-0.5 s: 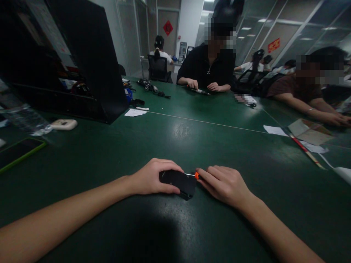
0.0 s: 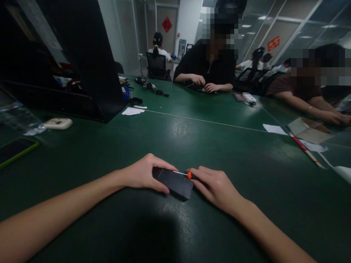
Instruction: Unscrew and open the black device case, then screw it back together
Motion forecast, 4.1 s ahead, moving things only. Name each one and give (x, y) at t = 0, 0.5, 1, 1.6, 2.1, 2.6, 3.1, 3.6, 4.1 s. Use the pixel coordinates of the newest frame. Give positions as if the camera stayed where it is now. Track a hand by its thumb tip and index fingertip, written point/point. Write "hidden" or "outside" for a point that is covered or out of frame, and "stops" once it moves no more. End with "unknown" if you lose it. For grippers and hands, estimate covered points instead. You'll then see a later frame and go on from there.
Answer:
black device case with green circuit board: (174, 183) (174, 184) (174, 182) (176, 177) (179, 179) (182, 176) (188, 165) (215, 172) (201, 159)
flat black case cover: (174, 182) (174, 182) (174, 180) (175, 175) (176, 175) (155, 133) (155, 134) (155, 136) (168, 156)
orange and black screwdriver: (191, 175) (195, 174) (198, 171) (199, 166) (206, 170) stops
left hand: (168, 195)/(178, 172) (170, 197)/(180, 172) (169, 195)/(180, 172) (174, 188)/(179, 166) (173, 189)/(181, 168) (151, 134)/(164, 135) (152, 134)/(162, 134) (152, 135)/(162, 134) (166, 161)/(175, 156)
right hand: (192, 180)/(187, 174) (197, 177)/(192, 172) (199, 175)/(195, 170) (193, 187)/(194, 165) (182, 186)/(183, 171) (185, 184)/(185, 169) (196, 173)/(197, 155) (216, 155)/(200, 152) (206, 164)/(202, 146)

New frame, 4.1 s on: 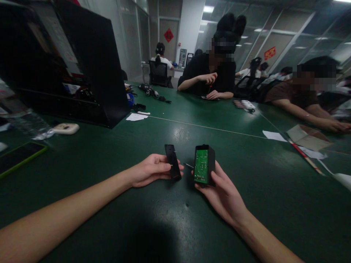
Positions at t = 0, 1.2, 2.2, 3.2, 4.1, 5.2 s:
black device case with green circuit board: (204, 165) (191, 172) (187, 189) (195, 179) (194, 176) (187, 189)
left hand: (172, 167)/(179, 162) (188, 183)/(191, 170) (189, 181)/(190, 174) (190, 203)/(191, 165) (182, 191)/(185, 166) (188, 206)/(192, 183)
right hand: (210, 170)/(205, 153) (188, 185)/(198, 155) (189, 184)/(183, 171) (199, 173)/(193, 166) (195, 180)/(197, 171) (184, 197)/(182, 171)

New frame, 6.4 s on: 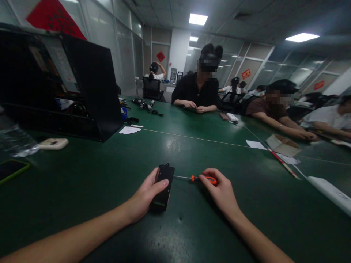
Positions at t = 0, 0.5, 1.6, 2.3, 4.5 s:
orange and black screwdriver: (197, 178) (200, 185) (195, 202) stops
right hand: (201, 174)/(203, 175) (210, 195)/(210, 185) (210, 219)/(205, 225) (207, 216)/(193, 201) (208, 213)/(198, 205)

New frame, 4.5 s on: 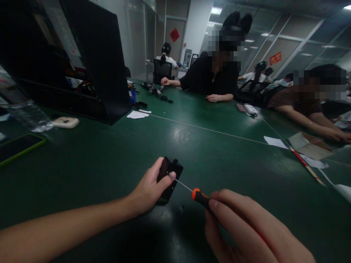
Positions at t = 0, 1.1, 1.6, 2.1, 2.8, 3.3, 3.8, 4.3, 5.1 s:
black device case with green circuit board: (169, 180) (169, 180) (168, 180) (169, 181) (169, 181) (169, 181) (169, 180) (168, 180) (179, 195)
flat black case cover: (171, 181) (170, 181) (170, 180) (171, 182) (171, 182) (171, 182) (170, 181) (169, 181) (180, 195)
orange and black screwdriver: (201, 198) (207, 191) (207, 184) (202, 199) (211, 204) (208, 202) (205, 195) (198, 198) (196, 192)
left hand: (175, 172)/(172, 171) (175, 171)/(173, 171) (175, 169)/(174, 167) (176, 171)/(175, 169) (177, 172)/(175, 167) (177, 171)/(176, 171) (176, 171)/(175, 167) (176, 169)/(173, 170) (135, 170)/(135, 149)
right hand: (217, 213)/(207, 204) (220, 197)/(220, 190) (219, 186)/(219, 184) (212, 214)/(205, 215) (218, 215)/(205, 205) (223, 219)/(204, 213) (217, 211)/(202, 202) (207, 220)/(201, 202) (180, 196)/(182, 192)

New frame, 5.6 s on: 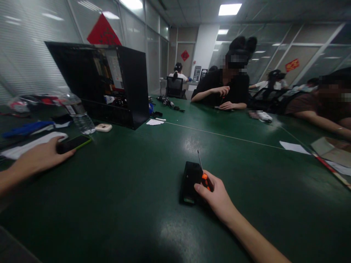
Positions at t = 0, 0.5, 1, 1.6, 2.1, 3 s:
orange and black screwdriver: (206, 179) (206, 180) (205, 180) (206, 179) (206, 179) (209, 185)
smartphone in green case: (71, 145) (80, 145) (90, 144) (82, 149) (90, 145) (96, 142)

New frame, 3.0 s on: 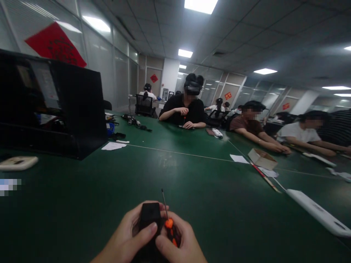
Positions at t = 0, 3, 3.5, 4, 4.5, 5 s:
black device case with green circuit board: (150, 230) (144, 230) (146, 229) (150, 232) (148, 231) (138, 237)
orange and black screwdriver: (170, 226) hidden (190, 217) (190, 243) (185, 201) (178, 215)
left hand: (157, 220)/(163, 207) (156, 218)/(154, 204) (160, 237)/(158, 210) (163, 257)/(162, 214) (161, 229)/(161, 199) (152, 239)/(159, 187)

